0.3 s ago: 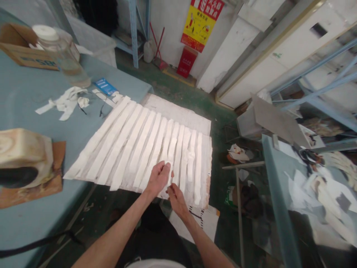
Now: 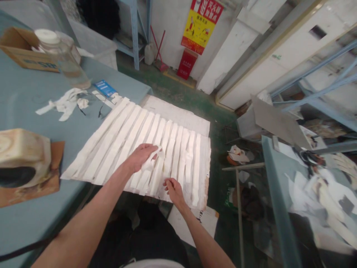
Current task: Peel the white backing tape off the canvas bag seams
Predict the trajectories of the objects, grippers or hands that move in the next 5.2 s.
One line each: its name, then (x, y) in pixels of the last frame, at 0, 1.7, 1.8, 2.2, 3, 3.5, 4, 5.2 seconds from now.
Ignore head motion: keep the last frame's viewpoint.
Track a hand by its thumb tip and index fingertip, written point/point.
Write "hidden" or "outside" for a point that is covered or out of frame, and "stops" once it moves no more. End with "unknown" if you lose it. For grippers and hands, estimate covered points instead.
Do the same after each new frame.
long white tape strip: (154, 158) (164, 157) (169, 148) (141, 141) hidden hidden hidden hidden
left hand: (159, 147)/(159, 151) (175, 138)/(169, 147) (177, 132)/(170, 141) (153, 123)/(149, 142) unknown

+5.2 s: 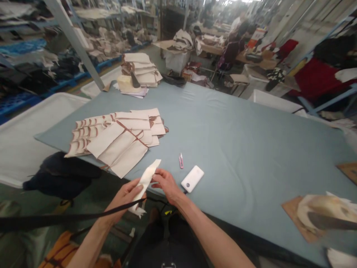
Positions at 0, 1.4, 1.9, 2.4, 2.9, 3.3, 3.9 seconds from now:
long white tape strip: (146, 179) (159, 163) (162, 157) (162, 160) (166, 163) hidden hidden
left hand: (146, 185)/(150, 183) (155, 175)/(155, 176) (158, 171)/(156, 171) (149, 175)/(146, 174) (169, 227)/(161, 227) outside outside
right hand: (150, 174)/(149, 174) (165, 149)/(164, 149) (170, 142)/(170, 143) unknown

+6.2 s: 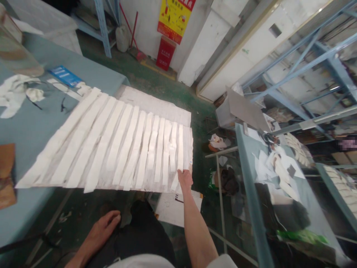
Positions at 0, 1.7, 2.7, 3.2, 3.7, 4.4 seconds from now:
white tape strip: (180, 153) hidden (172, 162) (176, 164) (181, 170) (197, 173)
left hand: (120, 217)/(122, 216) (175, 171)/(174, 173) (172, 161)/(173, 162) (177, 165)/(176, 166) (177, 169)/(176, 170) (175, 167)/(176, 170)

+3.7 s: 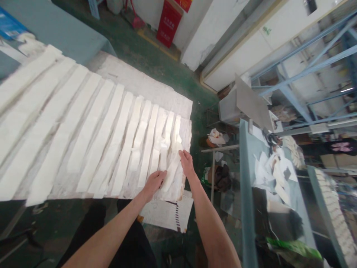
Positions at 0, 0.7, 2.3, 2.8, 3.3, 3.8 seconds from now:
white tape strip: (172, 170) (191, 177) hidden hidden hidden hidden
right hand: (178, 151)/(178, 151) (199, 168)/(193, 171) unknown

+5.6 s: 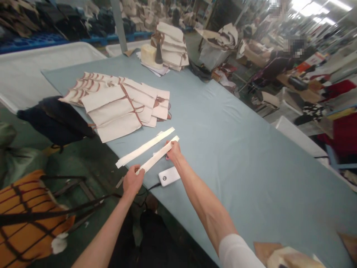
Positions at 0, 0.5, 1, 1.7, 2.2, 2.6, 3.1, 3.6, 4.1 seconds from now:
white power bank with cable: (170, 176) (170, 176) (170, 176) (171, 178) (171, 177) (172, 177) (166, 186) (118, 223) (85, 191)
left hand: (144, 168)/(140, 167) (146, 169)/(142, 166) (150, 176)/(142, 165) (159, 183)/(153, 167) (175, 197)/(172, 181) (180, 215)/(182, 207) (150, 222)/(156, 202) (116, 239)/(118, 195) (77, 209)/(83, 187)

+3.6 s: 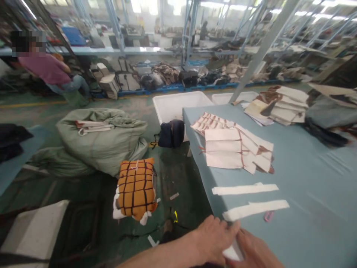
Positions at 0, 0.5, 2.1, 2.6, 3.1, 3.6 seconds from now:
white power bank with cable: (233, 249) (203, 187) hidden (105, 132) stops
left hand: (228, 264)/(236, 221) (195, 204)/(197, 189) unknown
right hand: (230, 253)/(221, 235) (209, 201)/(203, 192) unknown

